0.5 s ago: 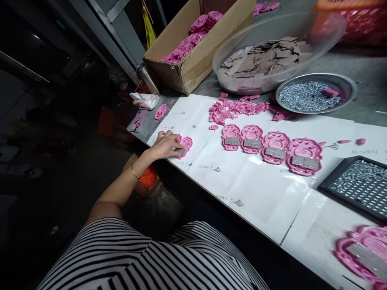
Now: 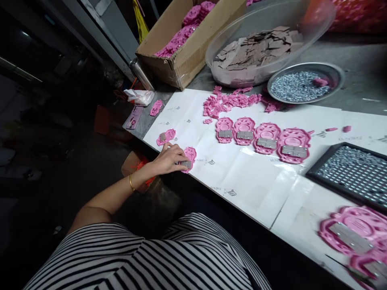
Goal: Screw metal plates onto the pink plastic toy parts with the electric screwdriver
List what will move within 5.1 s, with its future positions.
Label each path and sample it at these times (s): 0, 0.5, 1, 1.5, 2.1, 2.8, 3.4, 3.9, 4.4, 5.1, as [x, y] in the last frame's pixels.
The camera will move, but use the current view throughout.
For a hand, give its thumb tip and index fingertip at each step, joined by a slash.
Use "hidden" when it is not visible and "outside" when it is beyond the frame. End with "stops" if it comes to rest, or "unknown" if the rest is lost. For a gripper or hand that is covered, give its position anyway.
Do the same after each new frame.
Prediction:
pink toy part with metal plate: [188, 159] [271, 185] [305, 196] [306, 197] [309, 197] [306, 198] [304, 196] [312, 200] stops
left hand: [186, 169]/[187, 161] [270, 198]/[269, 188] [300, 209]/[303, 200] [299, 210]/[302, 200] [302, 212]/[306, 200] [302, 211]/[298, 201] [301, 209]/[305, 202] [308, 213]/[317, 205] [314, 214]/[315, 204] [311, 214]/[315, 205]

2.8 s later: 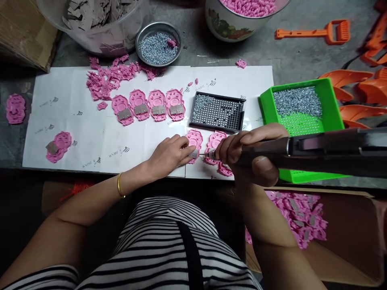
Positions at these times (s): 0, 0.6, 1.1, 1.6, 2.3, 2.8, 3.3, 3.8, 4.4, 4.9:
electric screwdriver: [302, 151] outside outside outside outside outside outside [336, 125] [299, 140] [298, 141]
left hand: [194, 157]/[191, 151] [193, 156]/[194, 150] [197, 156]/[199, 148] [199, 155]/[198, 148] [198, 156]/[199, 148] [198, 155]/[199, 148] [199, 155]/[199, 148] [200, 158]/[199, 152] stops
right hand: [259, 163]/[253, 146] [338, 118]/[335, 100] [307, 76]/[290, 77] [291, 79]/[283, 78] [311, 72]/[296, 73] [309, 70]/[298, 70] [298, 75]/[288, 79] [331, 129]/[311, 114] [259, 151]/[251, 133] [256, 152]/[247, 133]

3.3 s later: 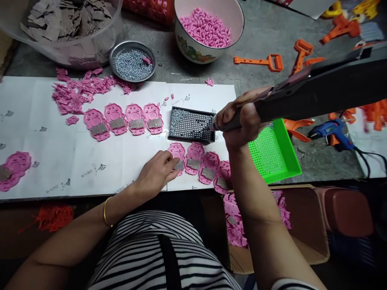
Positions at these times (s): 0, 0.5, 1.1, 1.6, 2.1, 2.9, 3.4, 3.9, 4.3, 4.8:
electric screwdriver: [302, 94] [268, 156] [246, 166] [247, 167] [252, 168] [302, 109] [290, 106] [266, 150] [246, 186] [239, 179]
right hand: [245, 106]/[239, 107] [265, 159]/[252, 145] [221, 174]/[213, 157] [219, 175]/[210, 156] [202, 179]/[206, 172] [253, 114]/[252, 107] [240, 112]/[241, 110] unknown

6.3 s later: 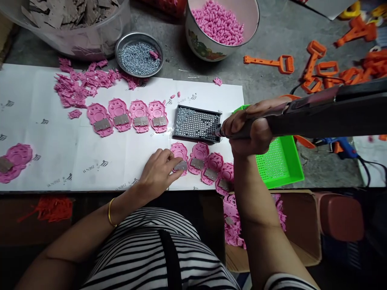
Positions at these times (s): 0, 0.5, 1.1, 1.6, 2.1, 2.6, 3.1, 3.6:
electric screwdriver: [308, 115] [268, 189] [237, 190] [248, 192] [271, 195] [317, 123] [310, 117] [259, 181]
right hand: [254, 123]/[254, 118] [256, 201]/[233, 178] [206, 202]/[198, 181] [196, 210]/[203, 193] [255, 211]/[231, 174] [267, 128]/[263, 119] [254, 125]/[253, 118] [259, 195]/[234, 172]

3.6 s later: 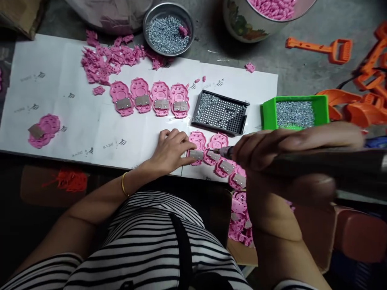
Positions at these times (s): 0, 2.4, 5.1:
pink toy part with metal plate: [44, 130] [53, 137] [172, 147]
left hand: [196, 160]/[194, 148] [41, 159]/[44, 124] [174, 158]/[175, 148]

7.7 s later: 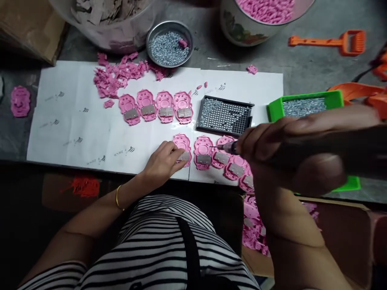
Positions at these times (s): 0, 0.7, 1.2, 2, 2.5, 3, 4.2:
electric screwdriver: hidden [265, 148] [268, 141] [317, 186] [354, 204] hidden outside
pink toy part with metal plate: [182, 151] [182, 151] [182, 151] [181, 151] [181, 150] [205, 152] [205, 151]
left hand: [187, 160]/[184, 155] [187, 161]/[183, 155] [188, 161]/[182, 156] [183, 161]/[183, 155] [181, 159]/[184, 152] [208, 164]/[209, 157] [206, 160]/[209, 155]

